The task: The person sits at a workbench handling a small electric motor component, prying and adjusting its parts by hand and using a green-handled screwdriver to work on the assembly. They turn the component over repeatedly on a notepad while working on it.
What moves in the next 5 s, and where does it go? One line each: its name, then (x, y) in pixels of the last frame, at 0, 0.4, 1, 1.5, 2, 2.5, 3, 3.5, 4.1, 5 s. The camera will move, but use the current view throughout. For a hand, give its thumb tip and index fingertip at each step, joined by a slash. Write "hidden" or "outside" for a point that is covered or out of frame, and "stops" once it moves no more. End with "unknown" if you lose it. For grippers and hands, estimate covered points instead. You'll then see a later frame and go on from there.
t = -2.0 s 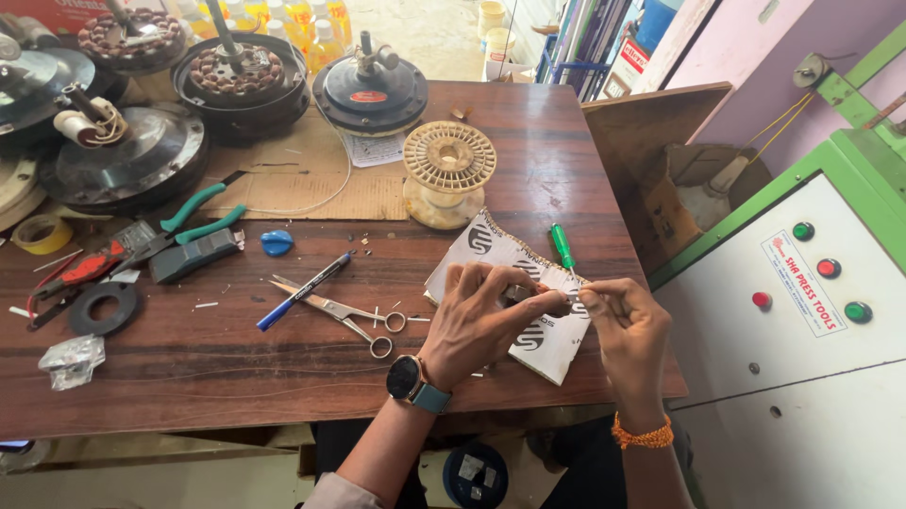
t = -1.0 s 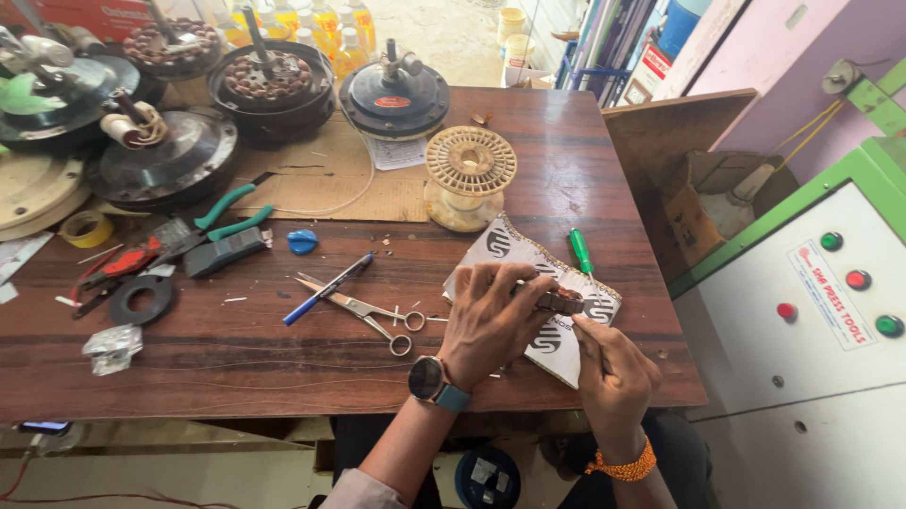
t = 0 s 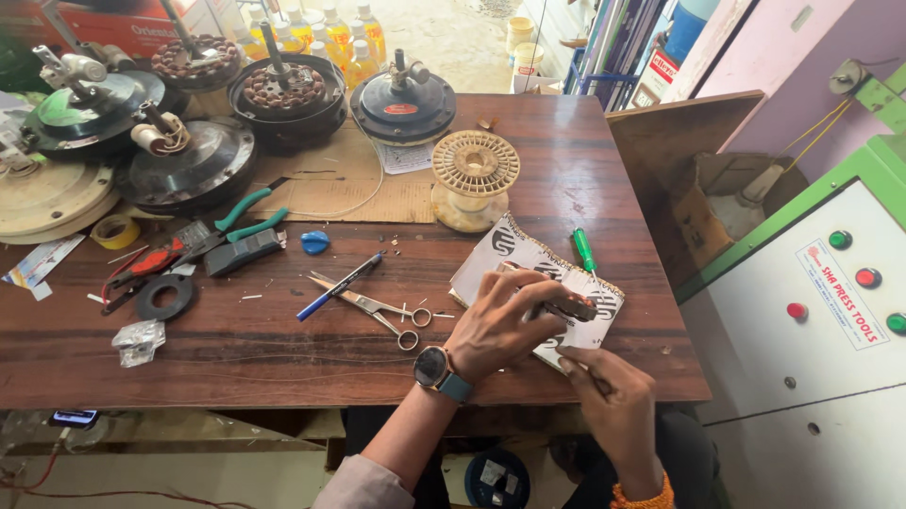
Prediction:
small copper-wound motor stator: (558, 296) (536, 301) (546, 309) (551, 333) (543, 333) (522, 316) (536, 323) (551, 333) (545, 330) (560, 341)
left hand: (550, 330)/(556, 330) (534, 315)/(523, 315) (554, 332)/(557, 304) (553, 360)/(575, 353) (539, 357)/(537, 360) (515, 328)/(508, 327) (529, 338)/(521, 335) (544, 346)/(537, 344) (553, 350)/(547, 321) (555, 371)/(574, 367)
right hand: (569, 363)/(568, 349) (553, 299)/(559, 294) (577, 308)/(579, 304) (560, 367)/(562, 358) (561, 385)/(562, 376) (532, 301)/(537, 296) (546, 304)/(548, 300) (562, 303)/(563, 295) (569, 352)/(568, 341) (560, 378)/(563, 371)

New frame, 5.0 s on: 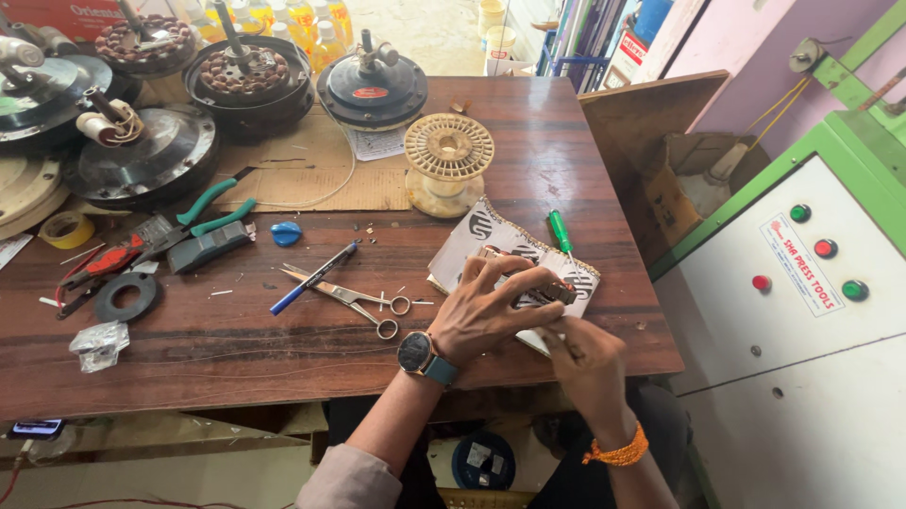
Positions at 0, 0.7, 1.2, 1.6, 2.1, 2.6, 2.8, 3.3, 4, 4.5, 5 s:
small copper-wound motor stator: (539, 283) (514, 264) (508, 267) (516, 273) (531, 279) (502, 263) (505, 263) (505, 267) (519, 275) (501, 263) (494, 265)
left hand: (535, 319)/(557, 311) (505, 280)/(500, 273) (523, 292)/(522, 257) (519, 296)/(536, 277) (525, 305)/(520, 300) (492, 278)/(484, 271) (494, 280)/(486, 270) (521, 290)/(510, 257) (515, 303)/(511, 299) (492, 276)/(486, 270) (513, 288)/(510, 253)
right hand: (541, 328)/(544, 321) (520, 246)/(523, 241) (545, 262)/(548, 260) (522, 309)/(522, 301) (546, 324)/(551, 314) (505, 240)/(509, 238) (510, 239)/(514, 239) (554, 291)/(554, 283) (528, 322)/(532, 314) (506, 238)/(510, 237) (556, 272)/(558, 267)

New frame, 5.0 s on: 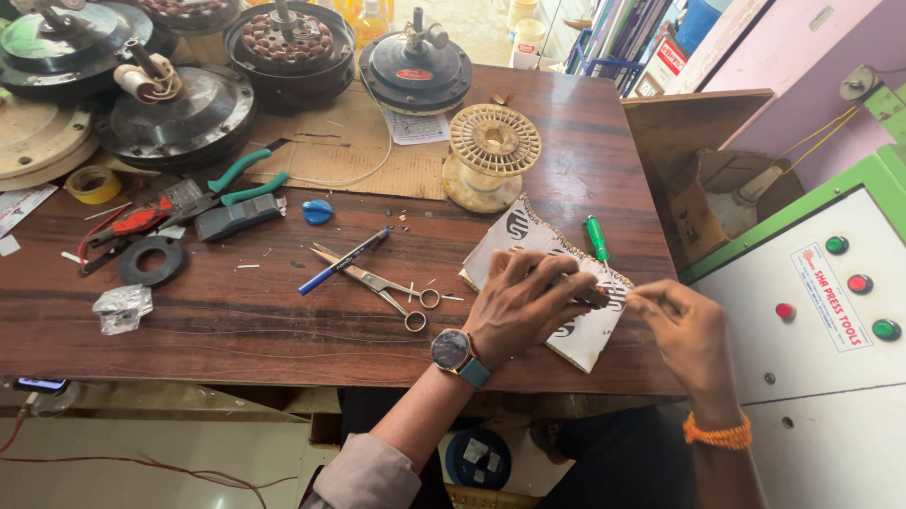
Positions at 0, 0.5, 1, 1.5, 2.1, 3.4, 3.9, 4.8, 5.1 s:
small copper-wound motor stator: (572, 288) (584, 292) (590, 293) (580, 287) (569, 285) (581, 287) (575, 286) (590, 292) (591, 292)
left hand: (590, 315)/(594, 278) (587, 325)/(618, 314) (590, 346)/(614, 341) (575, 304)/(570, 297) (584, 312)/(589, 276) (571, 303)/(567, 296) (588, 315)/(597, 280) (589, 338)/(607, 335) (584, 314)/(577, 308)
right hand: (630, 299)/(631, 293) (593, 354)/(590, 339) (592, 372)/(592, 355) (602, 290)/(607, 284) (610, 290)/(612, 290) (592, 273)/(598, 271) (611, 278)/(610, 276) (594, 362)/(593, 352) (629, 331)/(628, 321)

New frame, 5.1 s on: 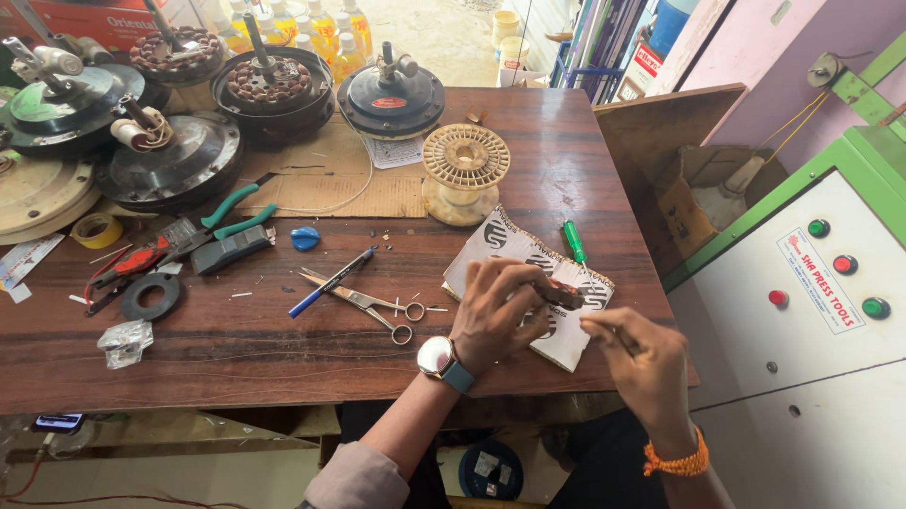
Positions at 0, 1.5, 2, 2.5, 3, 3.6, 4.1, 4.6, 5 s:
left hand: (544, 311)/(535, 306) (558, 318)/(573, 296) (562, 329)/(562, 323) (539, 303)/(530, 298) (555, 317)/(555, 282) (563, 317)/(558, 284) (565, 319)/(566, 287) (563, 331)/(566, 329) (547, 310)/(536, 309)
right hand: (587, 324)/(586, 315) (563, 342)/(560, 331) (589, 349)/(582, 337) (556, 269)/(560, 267) (590, 291)/(591, 286) (574, 340)/(569, 326) (582, 351)/(574, 338) (590, 354)/(583, 341) (578, 290)/(581, 281)

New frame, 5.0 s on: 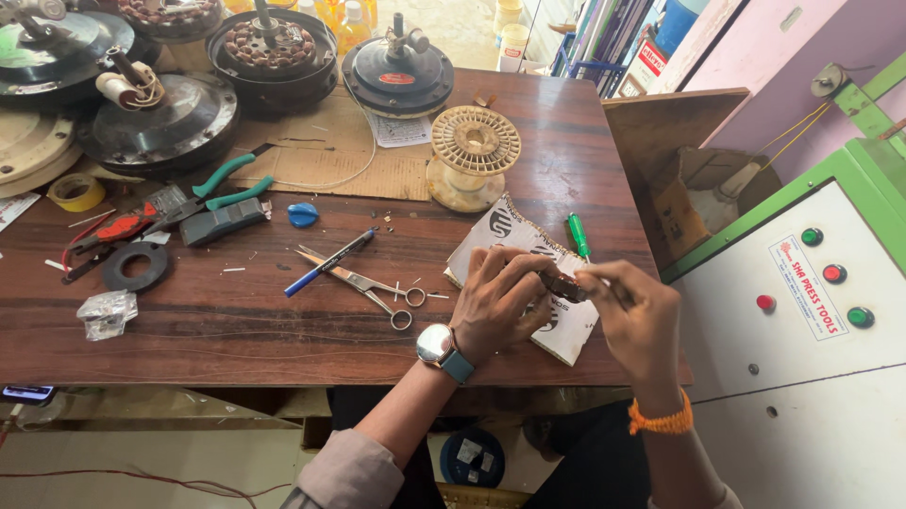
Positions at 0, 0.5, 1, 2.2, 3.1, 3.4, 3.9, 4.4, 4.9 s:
left hand: (547, 297)/(538, 295) (550, 304)/(545, 277) (559, 305)/(559, 273) (545, 291)/(539, 286) (561, 306)/(558, 272) (552, 315)/(587, 311) (564, 317)/(563, 309) (542, 293)/(533, 291) (541, 293)/(533, 287)
right hand: (581, 278)/(584, 270) (560, 254)/(561, 248) (581, 328)/(573, 317) (566, 259)/(569, 256) (582, 326)/(577, 315) (565, 327)/(566, 314) (592, 337)/(587, 323) (576, 275)/(578, 266) (550, 256)/(545, 251)

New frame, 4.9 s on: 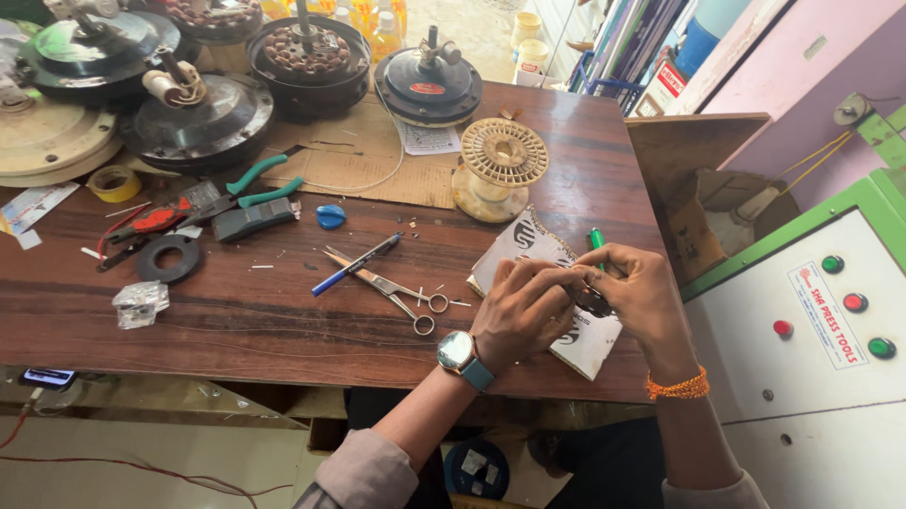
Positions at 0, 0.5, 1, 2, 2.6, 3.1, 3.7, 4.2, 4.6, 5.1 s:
left hand: (573, 306)/(566, 300) (593, 332)/(603, 290) (592, 315)/(586, 280) (578, 306)/(578, 275) (580, 303)/(569, 267) (553, 304)/(575, 271) (558, 312)/(588, 277) (567, 348)/(616, 339) (579, 350)/(593, 342) (605, 317)/(590, 325)
right hand: (581, 270)/(575, 264) (609, 280)/(607, 277) (634, 344)/(630, 323) (668, 348)/(647, 321) (605, 333)/(606, 306) (581, 340)/(583, 313) (593, 334)/(588, 314) (604, 343)/(594, 324) (602, 385)/(603, 356) (627, 347)/(616, 340)

